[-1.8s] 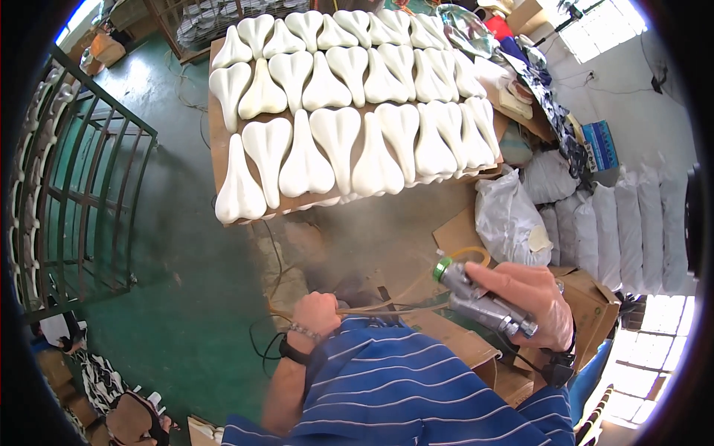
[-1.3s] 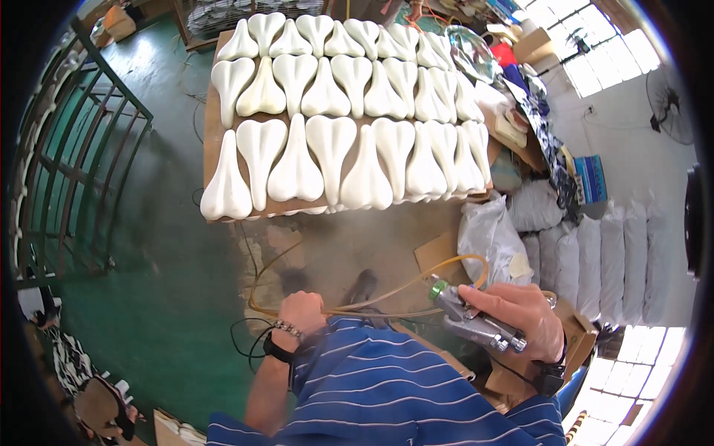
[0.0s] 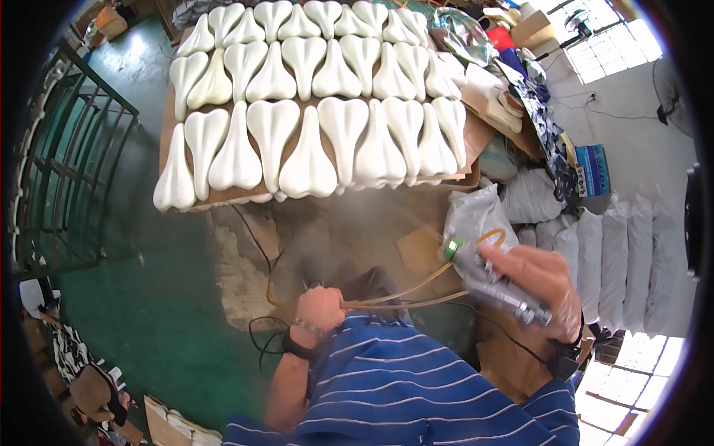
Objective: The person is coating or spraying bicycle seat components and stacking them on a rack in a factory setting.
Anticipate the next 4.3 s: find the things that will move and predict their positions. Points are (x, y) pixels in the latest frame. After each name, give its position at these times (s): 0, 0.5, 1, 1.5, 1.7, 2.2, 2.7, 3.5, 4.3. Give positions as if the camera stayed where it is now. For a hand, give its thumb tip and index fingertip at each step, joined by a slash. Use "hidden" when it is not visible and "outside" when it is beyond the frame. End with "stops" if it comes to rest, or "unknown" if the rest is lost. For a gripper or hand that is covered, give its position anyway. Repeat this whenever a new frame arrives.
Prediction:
metal spray gun with green nozzle: (486, 277) (492, 267) (542, 259) (539, 237) (551, 235) (564, 231) (574, 256) (574, 233) (586, 227)
pair of yellowish spray hoses: (385, 302) (395, 295) (428, 293) (430, 284) (438, 285) (458, 286) (461, 291) (475, 274) (488, 269)
left hand: (346, 310)/(338, 305) (352, 307)/(344, 303) (392, 303)/(382, 298) (395, 298)/(385, 293) (403, 295)/(394, 291) (429, 299)/(419, 296) (431, 299)/(422, 295) (446, 286)/(437, 284) (466, 275)/(457, 273)
right hand: (499, 296)/(486, 239) (506, 294)/(489, 238) (549, 276)/(542, 234) (545, 255)/(541, 215) (555, 247)/(553, 208) (565, 248)/(566, 212) (573, 276)/(575, 238) (576, 244)/(577, 213) (588, 243)/(589, 208)

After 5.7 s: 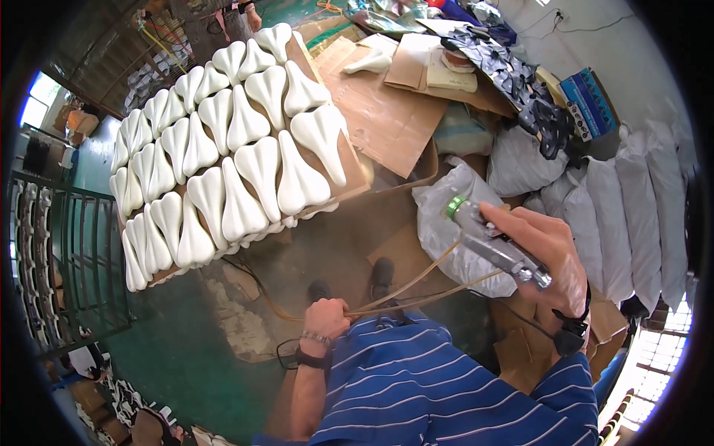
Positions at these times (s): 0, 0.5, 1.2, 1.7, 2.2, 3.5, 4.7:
metal spray gun with green nozzle: (491, 239) (522, 292) (371, 408) outside outside hidden hidden
pair of yellowish spray hoses: (390, 303) (398, 314) (327, 360) (309, 383) (265, 392) hidden hidden
left hand: (352, 316)/(345, 313) (360, 324)/(354, 321) (293, 356)/(287, 347) (274, 373)/(272, 363) (244, 360)/(238, 346) (315, 351)/(325, 337) (215, 290)/(217, 287)
right hand: (510, 266)/(489, 203) (530, 313)/(516, 262) (383, 429)/(376, 394) outside/(350, 445) outside/(424, 441) (406, 411)/(405, 410) (361, 159)/(368, 170)

